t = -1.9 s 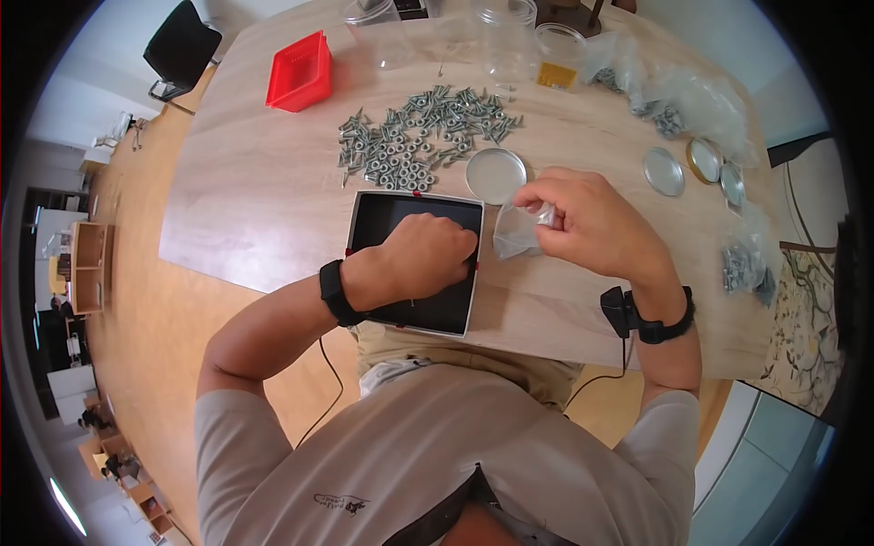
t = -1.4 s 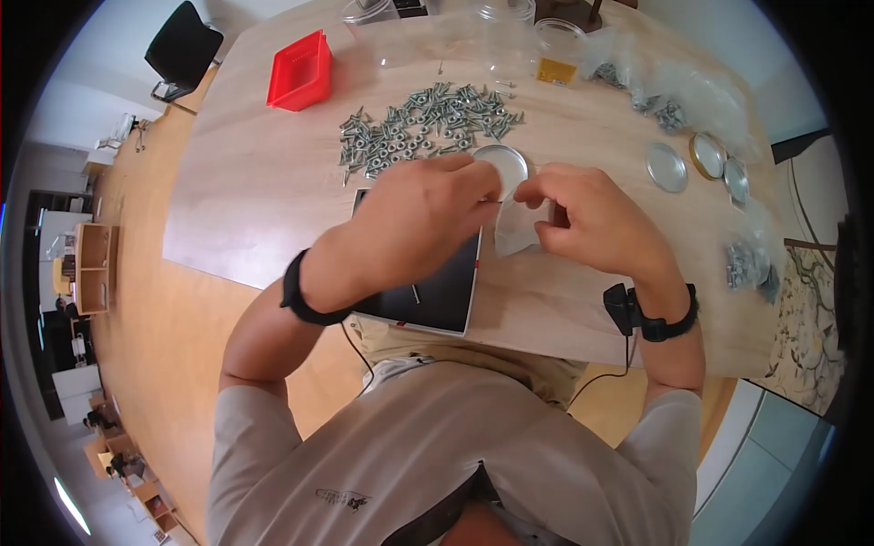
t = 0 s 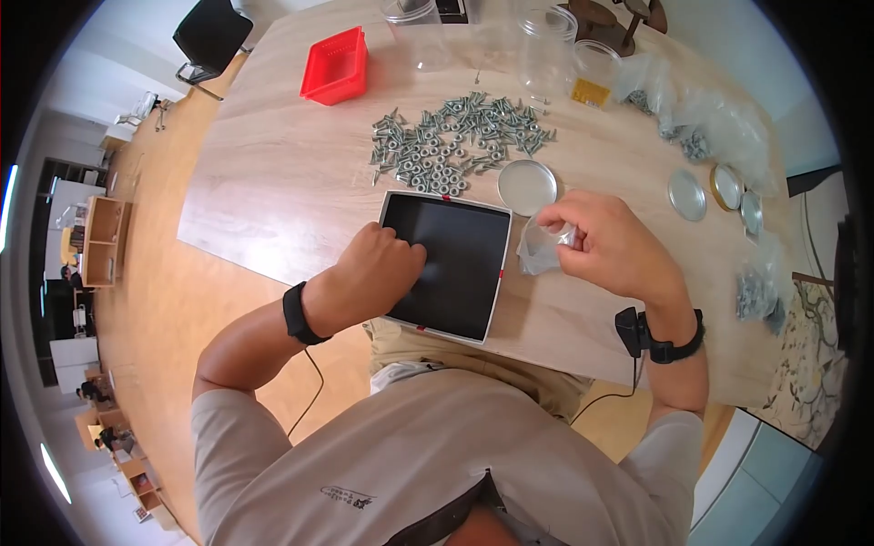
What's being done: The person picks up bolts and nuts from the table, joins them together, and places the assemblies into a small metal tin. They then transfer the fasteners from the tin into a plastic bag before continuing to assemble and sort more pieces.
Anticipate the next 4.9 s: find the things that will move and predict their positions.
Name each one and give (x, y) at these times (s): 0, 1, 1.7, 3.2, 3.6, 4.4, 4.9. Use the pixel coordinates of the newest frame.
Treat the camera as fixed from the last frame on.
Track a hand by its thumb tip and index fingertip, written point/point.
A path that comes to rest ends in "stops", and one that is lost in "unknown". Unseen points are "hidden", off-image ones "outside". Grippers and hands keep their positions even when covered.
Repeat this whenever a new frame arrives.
black-lined box with red ribbon: (442, 265) (442, 265) (327, 203) (261, 125) stops
small clear plastic bag of screws: (542, 248) (544, 252) (546, 243) (585, 160) (586, 146) (758, 287) (761, 284)
left hand: (391, 273)/(395, 268) (530, 251)/(533, 234) (315, 278)/(324, 269) (571, 139)/(567, 127) (557, 112)/(560, 91) (577, 295)/(587, 287) (508, 220)/(518, 215)
right hand: (566, 245)/(545, 220) (567, 252)/(547, 225) (574, 239)/(557, 213) (622, 152)/(624, 151) (619, 166)/(607, 162) (777, 281)/(791, 272) (694, 228)/(693, 211)

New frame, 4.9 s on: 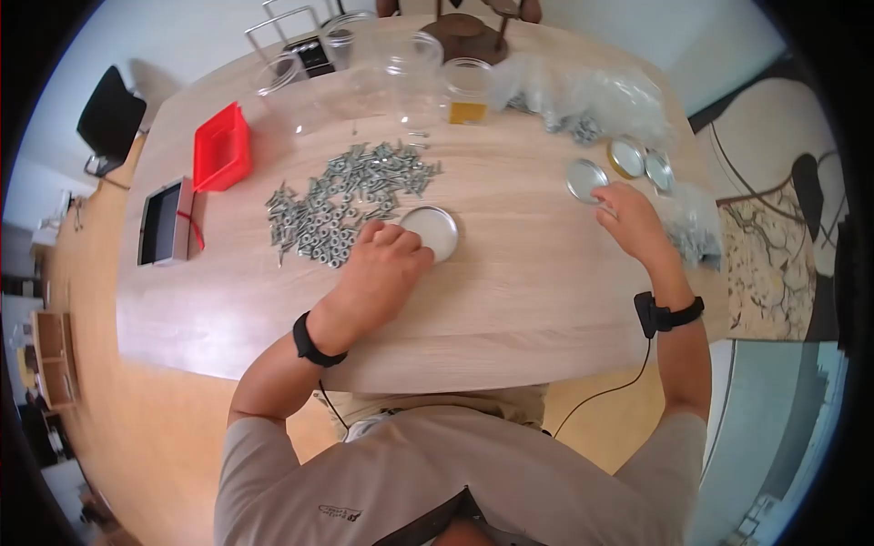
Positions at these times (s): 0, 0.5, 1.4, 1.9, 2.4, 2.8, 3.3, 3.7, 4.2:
round silver tin lid: (427, 235) (442, 244) (410, 257) (401, 270) stops
left hand: (412, 267)/(420, 260) (411, 273)/(422, 247) (343, 222)/(339, 222) (344, 226)/(338, 222) (360, 231)/(362, 214) (343, 230)/(344, 223) (341, 226)/(339, 220) stops
right hand: (601, 211)/(596, 195) (476, 268)/(464, 248) (435, 279)/(440, 272) (427, 288)/(428, 280) (421, 233)/(415, 219) (393, 221)/(391, 214) (400, 249)/(403, 241) (390, 227)/(386, 220) (404, 257)/(404, 250)

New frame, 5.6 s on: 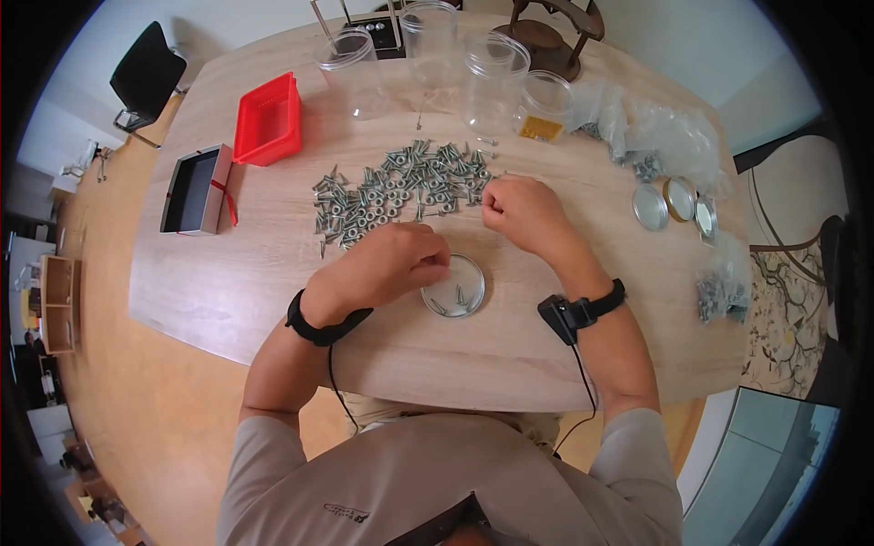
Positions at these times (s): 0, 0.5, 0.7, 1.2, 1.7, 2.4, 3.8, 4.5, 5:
pile of steel bolts and nuts: (400, 191) (400, 191) (400, 191) (400, 191) (400, 191) (405, 196) (419, 190) stops
left hand: (437, 270)/(443, 252) (422, 224)/(425, 214) (420, 223)/(416, 221) (428, 246)/(428, 238) (395, 256)/(381, 246) (362, 199)/(356, 186) (425, 246)/(418, 241) (426, 263)/(418, 254) (408, 225)/(398, 219)
right hand: (489, 209)/(494, 206) (469, 219)/(468, 211) (474, 216)/(476, 208) (479, 207)/(485, 200) (469, 220)/(473, 215) (486, 197)/(484, 182) (458, 258)/(448, 245) (472, 223)/(467, 210) (458, 256)/(451, 247)

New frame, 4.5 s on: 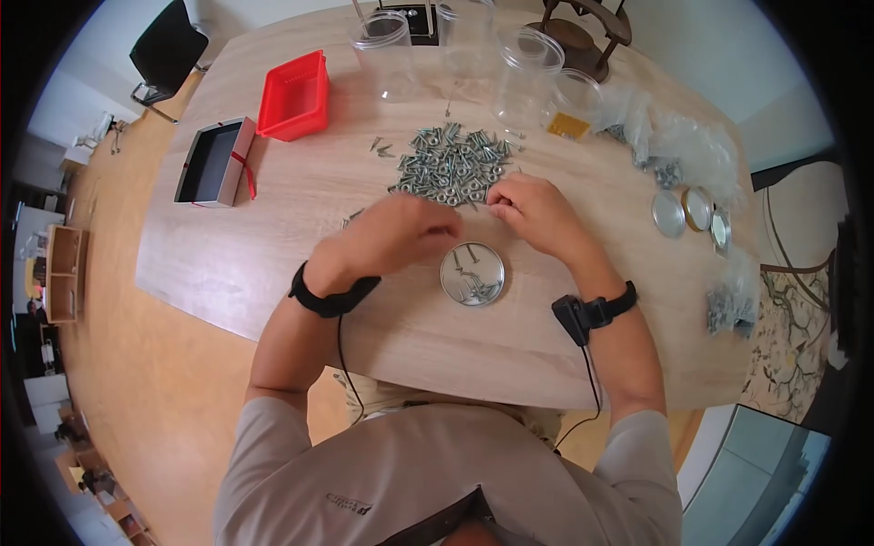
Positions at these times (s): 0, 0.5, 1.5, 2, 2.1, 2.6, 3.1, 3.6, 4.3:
left hand: (450, 248)/(442, 237) (432, 209)/(423, 202) (410, 195)/(409, 188) (403, 182)/(409, 168) (404, 180)/(410, 168) (468, 268)/(471, 262) (438, 209)/(434, 194) (419, 194)/(419, 187) (443, 248)/(448, 230)
right hand: (496, 212)/(492, 199) (481, 244)/(474, 234) (492, 200)/(496, 197) (503, 196)/(502, 189) (502, 196)/(502, 186) (506, 211)/(505, 209) (487, 234)/(484, 223) (476, 211)/(483, 204) (492, 230)/(491, 226)

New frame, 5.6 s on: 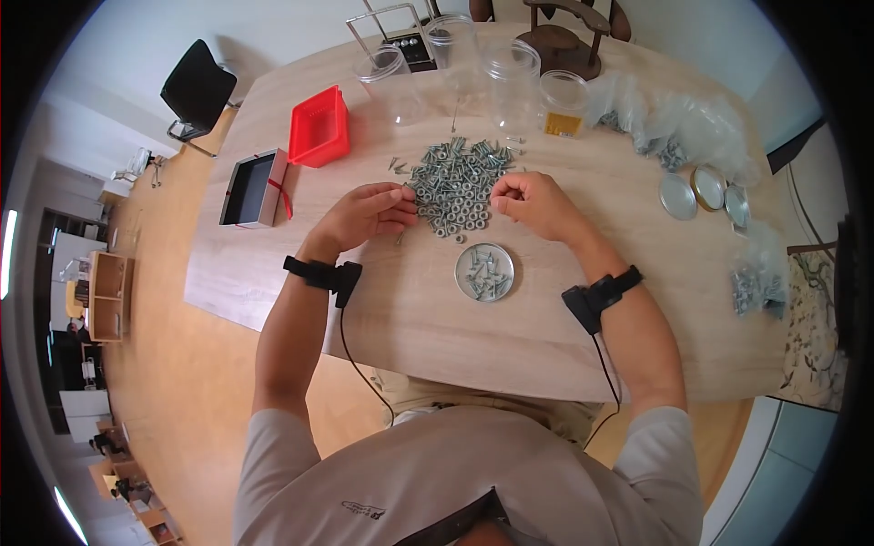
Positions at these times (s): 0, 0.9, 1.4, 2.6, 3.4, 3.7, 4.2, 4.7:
pile of steel bolts and nuts: (455, 186) (458, 178) (464, 165) (467, 171) (463, 164) stops
left hand: (397, 189)/(411, 195) (385, 224)/(398, 244) (473, 197)/(490, 211) (408, 206)/(399, 168) (492, 217)/(492, 209) (475, 224)/(478, 215) (439, 195)/(437, 191) (443, 188)/(442, 184)
right hand: (494, 203)/(497, 204) (496, 199)/(497, 199) (530, 157)/(526, 161) (531, 161)/(536, 127) (529, 170)/(526, 155) (533, 184)/(529, 172) (532, 190)/(524, 180) (495, 252)/(486, 251)

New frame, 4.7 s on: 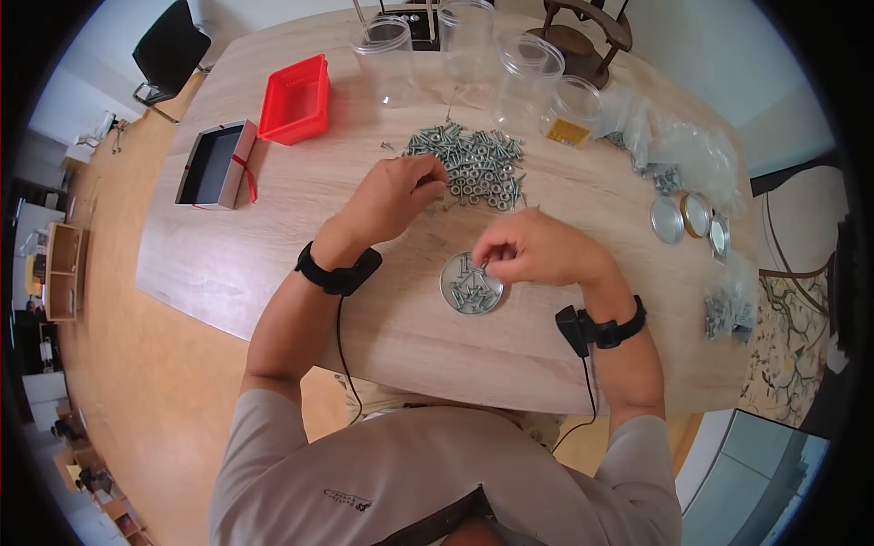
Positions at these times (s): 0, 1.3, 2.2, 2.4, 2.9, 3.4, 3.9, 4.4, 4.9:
left hand: (438, 187)/(437, 181) (429, 201)/(416, 200) (422, 211)/(419, 208) (463, 274)/(462, 264) (433, 211)/(432, 203) (449, 209)/(441, 198) (455, 229)/(447, 223) (448, 215)/(470, 190) (442, 207)/(444, 195)
right hand: (493, 266)/(481, 262) (534, 201)/(539, 198) (514, 206)/(516, 196) (519, 205)/(521, 195) (486, 252)/(481, 242) (490, 203)/(490, 194) (521, 199)/(521, 195) (533, 197)/(534, 193) (477, 248)/(474, 237)

